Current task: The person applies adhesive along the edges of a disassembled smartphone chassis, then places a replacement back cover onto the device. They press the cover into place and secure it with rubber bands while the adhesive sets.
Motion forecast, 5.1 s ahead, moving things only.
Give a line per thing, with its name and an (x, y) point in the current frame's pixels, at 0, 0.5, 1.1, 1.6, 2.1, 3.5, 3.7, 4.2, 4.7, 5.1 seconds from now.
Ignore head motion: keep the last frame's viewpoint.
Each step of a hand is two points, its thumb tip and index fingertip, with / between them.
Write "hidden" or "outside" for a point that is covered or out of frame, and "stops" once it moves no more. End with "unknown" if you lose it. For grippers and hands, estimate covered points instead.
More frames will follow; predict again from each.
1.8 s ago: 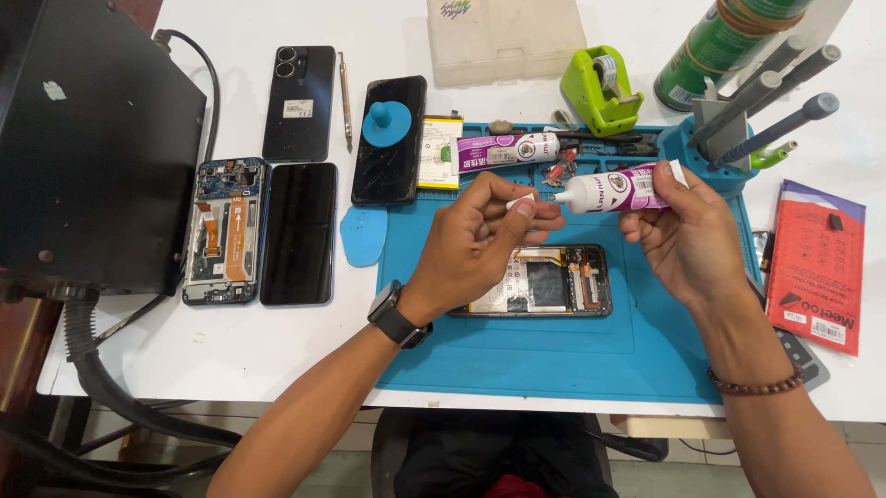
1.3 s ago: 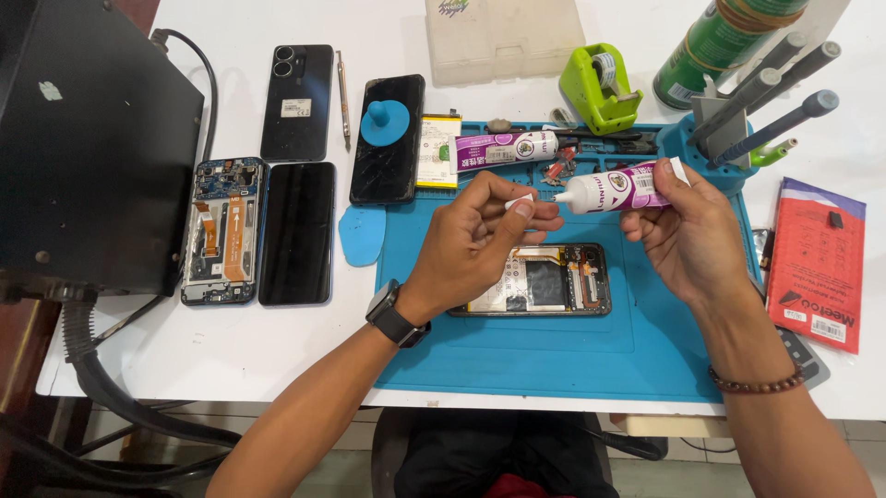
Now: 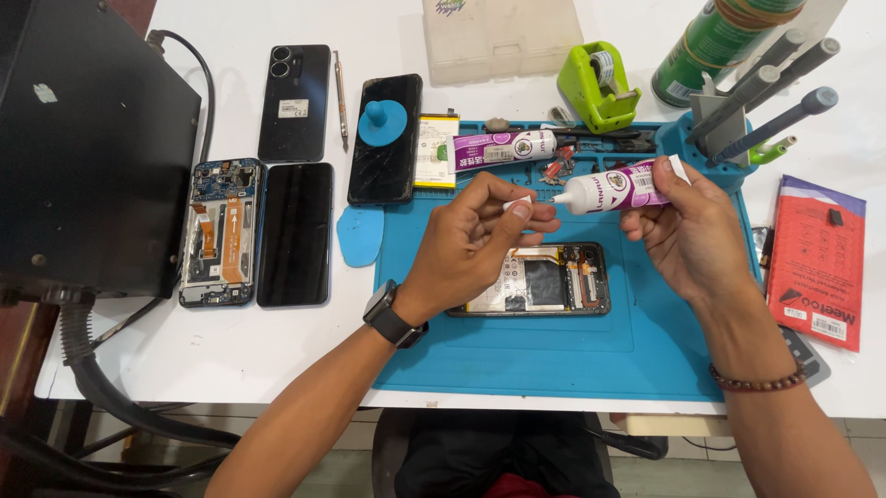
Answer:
purple and white glue tube: (623, 187) (623, 187) (623, 188) (632, 189) (621, 196) (620, 199) (629, 198) (705, 200) (736, 228) (685, 231)
small white glue cap: (518, 203) (520, 204) (520, 205) (524, 207) (546, 217) (524, 188) (533, 167) (597, 195) (651, 218) (624, 221)
left hand: (524, 210)/(531, 205) (525, 212)/(532, 205) (527, 213)/(534, 206) (530, 221)/(539, 193) (542, 231)/(557, 202) (561, 214)/(555, 166) (541, 166)/(552, 160) (624, 185)/(628, 160) (679, 241)/(683, 200) (728, 338)/(717, 302)
right hand: (667, 156)/(642, 175) (667, 157)/(641, 175) (667, 159)/(641, 177) (676, 160)/(651, 173) (656, 174)/(632, 185) (619, 224)/(619, 184) (624, 221)/(621, 186) (718, 180)/(692, 177) (728, 208)/(756, 209) (819, 143)/(812, 156)

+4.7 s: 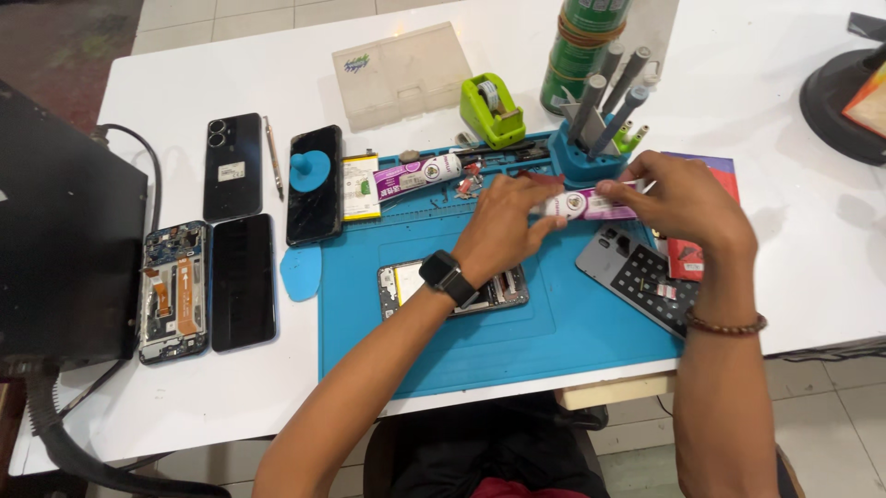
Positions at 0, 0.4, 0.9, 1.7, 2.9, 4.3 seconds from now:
purple and white glue tube: (594, 205) (554, 212) stops
small white glue cap: (537, 209) (516, 215) stops
left hand: (563, 224)/(560, 190) (619, 300)/(609, 272) (584, 289)/(579, 262) (491, 272)/(483, 267) (396, 350)/(390, 244) (404, 285)/(388, 224)
right hand: (600, 191)/(628, 188) (648, 126)/(651, 138) (603, 214)/(612, 212) (520, 185)/(527, 186) (484, 339)/(459, 237) (516, 199)/(507, 183)

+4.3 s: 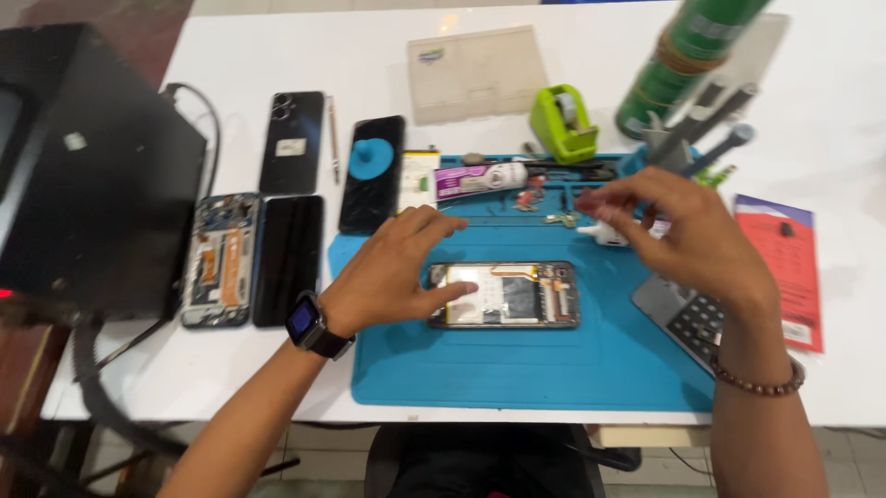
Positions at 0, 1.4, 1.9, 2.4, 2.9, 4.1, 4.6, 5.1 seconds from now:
dark phone back cover with gray inside: (692, 324) (634, 229) (534, 147) (527, 149) (526, 146) (519, 152) (522, 168) (524, 167)
SIM tray with red and white card: hidden (633, 240) (545, 168) (544, 178) hidden hidden (552, 180) (557, 186)
left hand: (474, 290)/(464, 225) (580, 203)/(588, 201) (525, 188)/(538, 179) (527, 197)/(535, 182) (532, 200)/(534, 188) (522, 196)/(532, 186) (511, 187)/(518, 187) (507, 178)/(511, 177)
right hand: (603, 219)/(594, 201) (672, 240)/(665, 220) (548, 189)/(561, 147) (545, 187)/(552, 155) (544, 190)/(547, 160) (539, 192)/(547, 173) (560, 179)/(552, 172) (571, 179)/(562, 176)

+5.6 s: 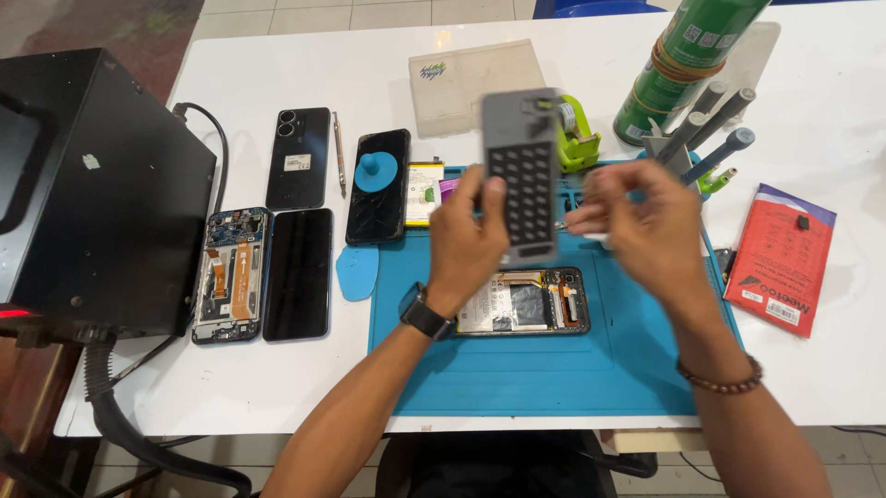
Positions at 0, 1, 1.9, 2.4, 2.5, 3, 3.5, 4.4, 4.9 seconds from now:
dark phone back cover with gray inside: (522, 177) (484, 178) (516, 248) (518, 240) (519, 236) (521, 242) (519, 240) (530, 291) (530, 290)
SIM tray with red and white card: (584, 233) (630, 304) stops
left hand: (498, 180)/(500, 181) (445, 166)/(507, 161) (508, 294)/(511, 234) (508, 285)/(509, 209) (508, 282)/(510, 205) (509, 276)/(522, 212) (510, 279)/(517, 209) (518, 333)/(528, 277) (518, 335)/(527, 280)
right hand: (603, 175)/(592, 178) (652, 316)/(649, 282) (576, 287)/(560, 211) (564, 293)/(557, 193) (563, 290)/(560, 189) (569, 220)/(567, 194) (580, 213)/(582, 193) (600, 253)/(590, 227) (595, 257)/(583, 245)

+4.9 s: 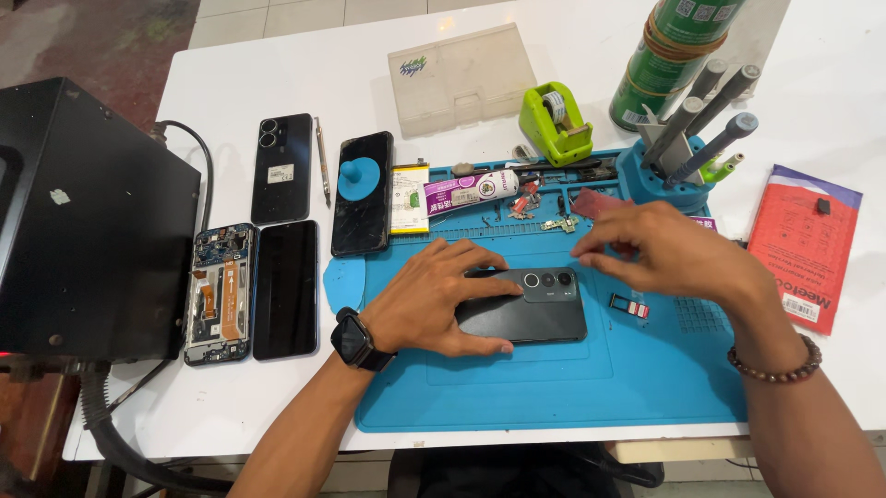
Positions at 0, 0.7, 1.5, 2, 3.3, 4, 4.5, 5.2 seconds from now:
dark phone back cover with gray inside: (516, 304) (516, 306) (517, 306) (515, 305) (520, 250) (515, 254) (511, 260) (510, 264)
open smartphone chassis: (516, 308) (516, 308) (516, 308) (516, 309) (523, 255) (520, 258) (515, 264) (513, 268)
left hand: (506, 354)/(514, 294) (507, 357)/(515, 296) (509, 361)/(514, 300) (508, 364)/(511, 299) (509, 277)/(497, 261) (501, 269)/(487, 264) (494, 263)/(483, 269) (498, 264)/(483, 270)
right hand: (585, 265)/(571, 252) (574, 281)/(566, 266) (572, 311)/(556, 271) (566, 336)/(542, 266) (533, 258)/(553, 226) (535, 263)/(548, 229) (561, 235)/(546, 228) (535, 245)/(539, 230)

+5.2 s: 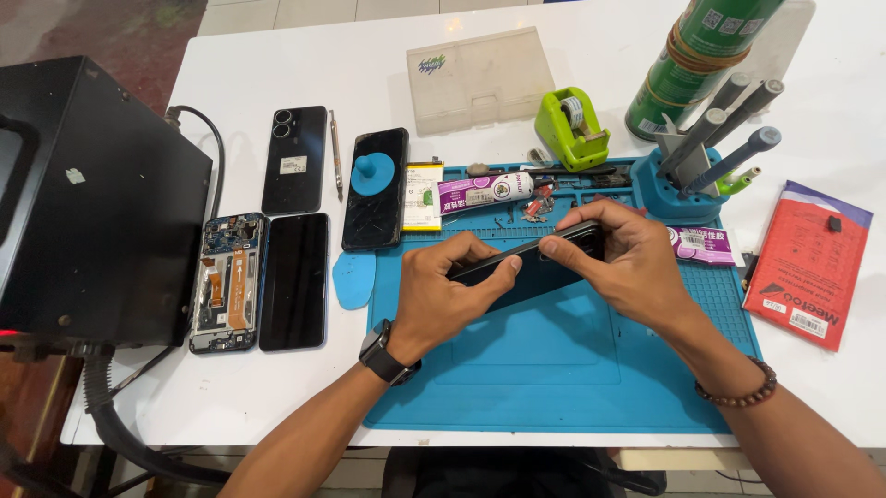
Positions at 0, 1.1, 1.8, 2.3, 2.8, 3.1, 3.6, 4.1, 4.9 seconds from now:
dark phone back cover with gray inside: (526, 266) (519, 242) (520, 251) (521, 243) (500, 223) (513, 229) (540, 221) (508, 251) (509, 305)
open smartphone chassis: (526, 270) (519, 245) (520, 254) (521, 246) (500, 226) (513, 232) (540, 223) (508, 252) (509, 305)
left hand: (516, 265)/(499, 271) (478, 222)/(492, 237) (520, 275)/(524, 249) (521, 276)/(521, 229) (498, 245)/(501, 220) (510, 253)/(514, 224) (492, 233)/(476, 195) (479, 240)/(475, 223) (519, 286)/(518, 238)
right hand: (552, 248)/(556, 234) (571, 243)/(571, 188) (558, 255)/(568, 176) (573, 214)/(567, 188) (533, 280)/(526, 231) (557, 230)/(537, 243) (578, 230)/(580, 198) (553, 283)/(566, 259) (558, 278)/(546, 221)

